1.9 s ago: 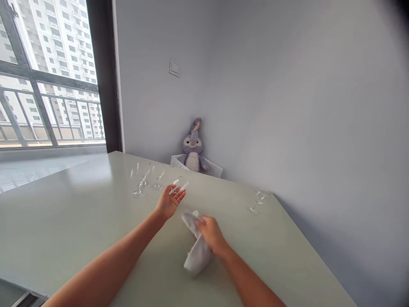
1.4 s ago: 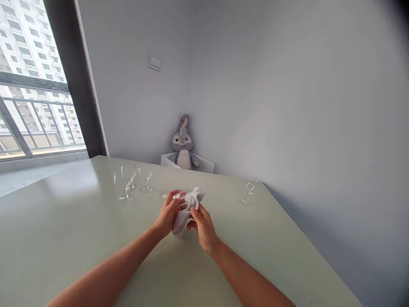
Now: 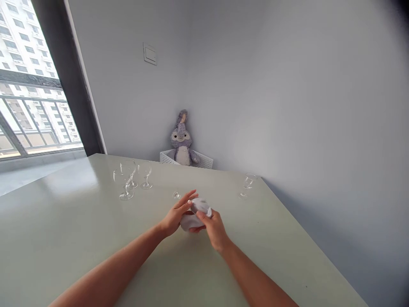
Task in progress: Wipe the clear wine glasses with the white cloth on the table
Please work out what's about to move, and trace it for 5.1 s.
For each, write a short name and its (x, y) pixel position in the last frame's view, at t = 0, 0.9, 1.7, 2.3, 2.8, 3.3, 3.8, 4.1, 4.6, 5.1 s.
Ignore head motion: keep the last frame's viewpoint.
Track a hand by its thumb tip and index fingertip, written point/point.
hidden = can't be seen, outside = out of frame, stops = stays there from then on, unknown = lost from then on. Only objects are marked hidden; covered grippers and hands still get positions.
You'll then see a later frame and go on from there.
white cloth: (196, 214) (195, 218) (197, 209) (211, 202) (200, 210) (200, 199) (208, 213) (195, 224) (184, 224) (194, 246)
clear wine glass: (189, 203) (188, 207) (188, 204) (204, 193) (194, 205) (196, 205) (202, 209) (202, 204) (180, 182) (210, 206)
left hand: (192, 202)/(196, 194) (190, 200)/(196, 202) (189, 197)/(195, 201) (187, 200)/(187, 202) (188, 207)/(191, 205) (191, 211)/(189, 215) (197, 215)/(196, 214) (192, 213)/(195, 202) (177, 194)/(181, 199) (196, 214)/(202, 198)
right hand: (198, 211)/(193, 213) (193, 217)/(191, 214) (198, 218)/(195, 221) (205, 209)/(204, 212) (202, 210)/(198, 211) (193, 221)/(189, 205) (221, 197)/(211, 198) (197, 211)/(193, 208) (181, 239)/(181, 228) (197, 210)/(195, 207)

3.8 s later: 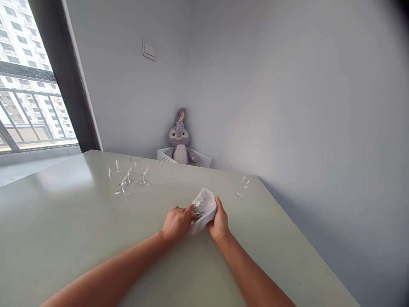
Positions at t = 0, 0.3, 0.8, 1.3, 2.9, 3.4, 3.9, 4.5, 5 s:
white cloth: (204, 211) (191, 222) (180, 222) (189, 244) (179, 229) (200, 217) (215, 219) (201, 205) (198, 217)
clear wine glass: (199, 207) (198, 202) (176, 180) (206, 205) (232, 183) stops
clear wine glass: (143, 174) (143, 174) (143, 174) (143, 174) (140, 175) hidden hidden (191, 199) (196, 201)
left hand: (194, 213)/(193, 213) (188, 211)/(192, 201) (174, 192)/(177, 197) (192, 212)/(198, 197) (148, 185)/(133, 180) unknown
right hand: (218, 195)/(207, 196) (194, 209)/(190, 206) (176, 237)/(177, 226) (193, 208)/(191, 205) (165, 255)/(171, 234) (210, 208)/(208, 214) (226, 197)/(220, 202) (211, 211)/(205, 202) (207, 205)/(200, 208)

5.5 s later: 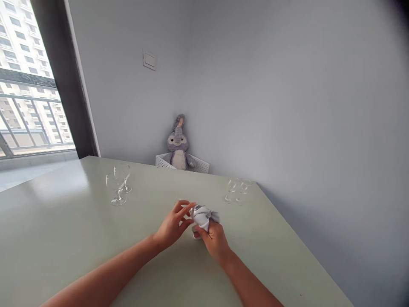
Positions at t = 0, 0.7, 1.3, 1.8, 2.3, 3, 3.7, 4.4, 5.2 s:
white cloth: (203, 219) (201, 234) (202, 231) (215, 200) (208, 217) (205, 214) (175, 255) (175, 255) (173, 247)
clear wine glass: (194, 213) (188, 233) (192, 229) (183, 199) (198, 225) (201, 212) (200, 200) (219, 187) (218, 188)
left hand: (189, 218)/(195, 205) (191, 229)/(186, 243) (192, 227)/(187, 239) (181, 204)/(180, 214) (196, 232)/(194, 235) (193, 218)/(195, 206) (189, 214)/(192, 202) (183, 213)/(189, 208) (164, 202)/(166, 196)
right hand: (197, 225)/(197, 229) (201, 241)/(199, 242) (204, 240)/(199, 237) (213, 215)/(211, 208) (211, 214)/(205, 217) (208, 217)/(203, 215) (189, 209)/(191, 202) (215, 191)/(217, 192) (164, 282)/(170, 270)

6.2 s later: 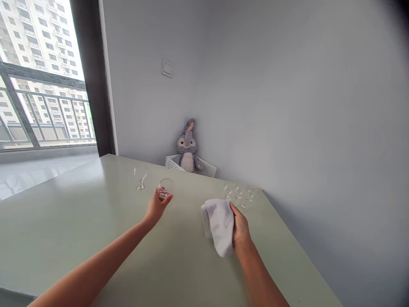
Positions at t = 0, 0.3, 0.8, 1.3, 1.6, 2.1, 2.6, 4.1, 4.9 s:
white cloth: (219, 224) (201, 206) (200, 210) (194, 220) (196, 219) (199, 216) (199, 216) (202, 215) (199, 202)
clear wine glass: (164, 189) (188, 198) (195, 204) (190, 206) (193, 207) (192, 206) (192, 207) (193, 212) (196, 214)
left hand: (171, 195)/(166, 190) (188, 204)/(186, 193) (192, 211)/(196, 202) (190, 204)/(192, 204) (191, 204)/(195, 201) (192, 204)/(196, 205) (191, 204)/(197, 204) (189, 217)/(182, 221) (195, 219)/(194, 217)
right hand: (232, 202)/(225, 208) (205, 200)/(201, 196) (204, 210)/(200, 210) (194, 223)/(191, 216) (202, 216)/(195, 218) (198, 219)/(195, 217) (199, 218)/(195, 218) (209, 219)/(204, 215) (205, 205)/(202, 202)

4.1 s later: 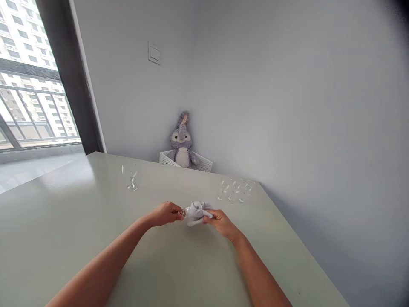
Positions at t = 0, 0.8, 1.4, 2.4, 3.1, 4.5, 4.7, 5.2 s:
white cloth: (198, 213) (194, 200) (188, 204) (204, 208) (170, 239) (170, 239) (170, 234) (198, 213)
clear wine glass: (187, 211) (191, 213) (191, 198) (163, 185) (218, 203) (226, 198) stops
clear wine glass: (130, 177) (130, 177) (130, 177) (130, 177) (130, 177) (129, 175) (130, 176) (168, 181)
left hand: (184, 217)/(177, 221) (191, 218)/(190, 215) (182, 207)/(187, 202) (171, 187)/(164, 180) (195, 219)/(195, 201) (137, 182)/(123, 181) (141, 179)/(123, 176) (168, 187)/(165, 181)
right hand: (205, 217)/(200, 213) (201, 203)/(197, 200) (190, 207)/(187, 203) (197, 215)/(196, 216) (210, 211)/(209, 212) (201, 239)/(198, 240) (154, 275)/(159, 245) (204, 204)/(202, 203)

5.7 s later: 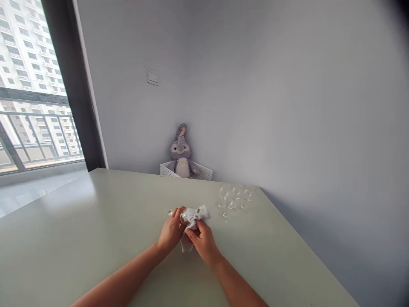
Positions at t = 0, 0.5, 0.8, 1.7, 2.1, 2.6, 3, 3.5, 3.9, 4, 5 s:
white cloth: (194, 223) (194, 225) (193, 225) (195, 226) (196, 221) (196, 225) (194, 225) (197, 222) (203, 217) (202, 215) (205, 222)
clear wine glass: (183, 215) (191, 211) (185, 217) (188, 214) (187, 213) (184, 216) (186, 216) (189, 218) (190, 222) (189, 221) (200, 228)
left hand: (182, 223)/(186, 212) (185, 213)/(187, 205) (185, 211)/(190, 216) (187, 214)/(193, 209) (186, 212)/(192, 212) (185, 212)/(191, 215) (186, 213)/(191, 212) (187, 222)/(190, 215) (188, 226)/(184, 228) (187, 224)/(184, 226) (195, 233)/(197, 220)
right hand: (185, 232)/(184, 225) (202, 215)/(200, 219) (185, 233)/(186, 231) (198, 219)/(192, 222) (189, 227)/(190, 230) (186, 232)/(187, 232) (192, 226)/(190, 225) (193, 228)/(193, 231) (205, 225)/(198, 226) (205, 222)/(199, 220) (210, 213)/(205, 217)

